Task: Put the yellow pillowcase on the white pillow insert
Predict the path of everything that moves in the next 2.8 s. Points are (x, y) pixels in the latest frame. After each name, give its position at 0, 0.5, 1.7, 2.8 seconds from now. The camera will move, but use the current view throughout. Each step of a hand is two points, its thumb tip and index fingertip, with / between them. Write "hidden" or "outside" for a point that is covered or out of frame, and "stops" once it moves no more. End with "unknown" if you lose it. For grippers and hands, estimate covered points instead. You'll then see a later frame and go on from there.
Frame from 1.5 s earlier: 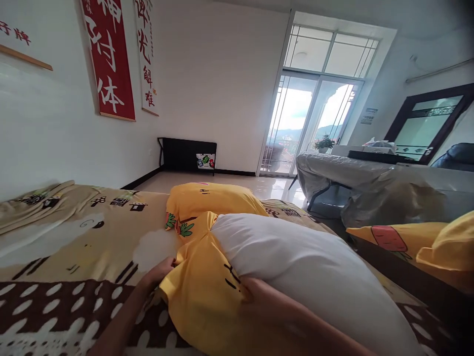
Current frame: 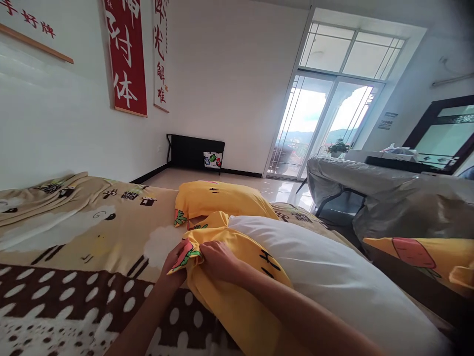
yellow pillowcase: (233, 287) (236, 287) (239, 279) (240, 282)
left hand: (189, 239)/(190, 243) (200, 243)/(199, 237) (206, 249)/(204, 241) (205, 247)/(206, 254)
right hand: (204, 258)/(205, 258) (208, 260)/(210, 260) (211, 238)/(201, 240) (214, 232)/(210, 236)

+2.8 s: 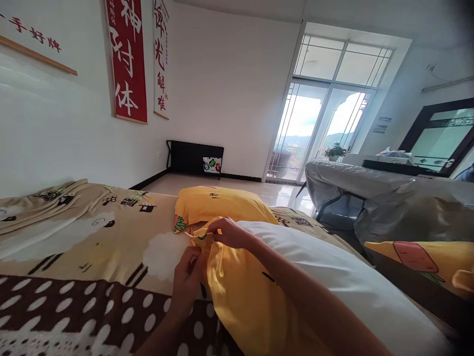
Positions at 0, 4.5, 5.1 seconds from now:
yellow pillowcase: (241, 289) (227, 277) (225, 291)
left hand: (205, 253)/(206, 261) (156, 244)/(156, 235) (180, 242)/(184, 237)
right hand: (214, 238)/(210, 242) (251, 246)/(252, 240) (181, 239)/(187, 245)

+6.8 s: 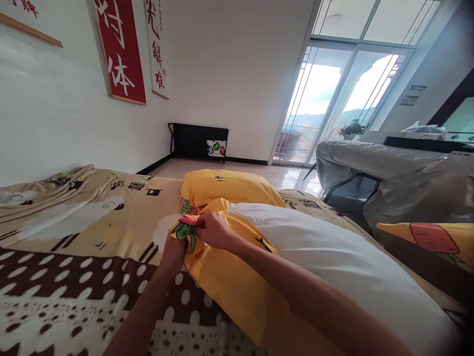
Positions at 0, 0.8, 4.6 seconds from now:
yellow pillowcase: (231, 277) (230, 276) (197, 298)
white pillow insert: (337, 265) (337, 265) (339, 279)
left hand: (194, 229)/(194, 221) (191, 224)/(190, 231) (126, 331)/(128, 331)
right hand: (195, 231)/(202, 234) (194, 235)/(187, 235) (266, 203)/(268, 199)

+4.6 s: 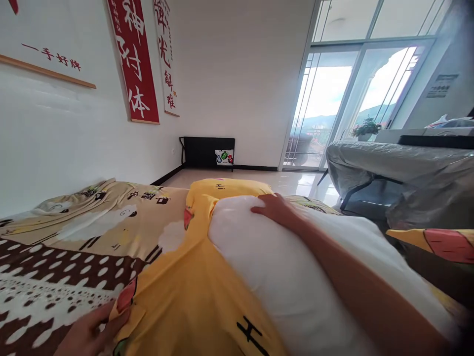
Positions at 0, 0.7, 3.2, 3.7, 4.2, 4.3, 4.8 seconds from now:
yellow pillowcase: (189, 292) (187, 219) (211, 251) (209, 255) (233, 243) (233, 239) (235, 254)
white pillow insert: (311, 277) (348, 313) (390, 314) (375, 304) (389, 305) (392, 315) (407, 323)
left hand: (128, 309)/(131, 312) (197, 238)/(199, 226) (259, 254)/(261, 251) (278, 294)/(283, 274) (173, 232)/(174, 237) (161, 213)/(158, 208) (199, 206)/(201, 186)
right hand: (252, 207)/(257, 204) (259, 289)/(233, 246) (288, 233)/(267, 233) (230, 209)/(248, 217) (273, 184)/(284, 199) (277, 184)/(288, 199) (283, 188)/(292, 204)

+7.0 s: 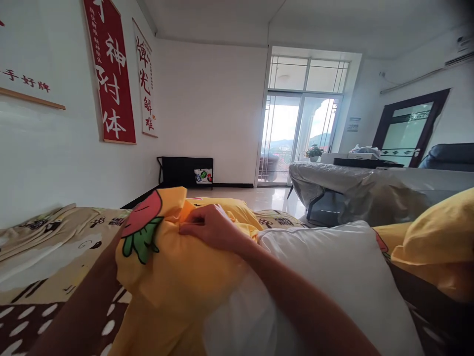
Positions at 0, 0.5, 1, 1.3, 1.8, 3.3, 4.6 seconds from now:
yellow pillowcase: (178, 272) (175, 269) (182, 272) (183, 271) (183, 268) (189, 262) (161, 283)
white pillow insert: (315, 287) (315, 283) (317, 289) (311, 284) (299, 277) (308, 280) (300, 292)
right hand: (180, 228)/(197, 234) (169, 238)/(190, 238) (179, 218)/(197, 224) (185, 211)/(189, 219) (201, 204)/(211, 214) (212, 186)/(217, 195) (163, 214)/(171, 219)

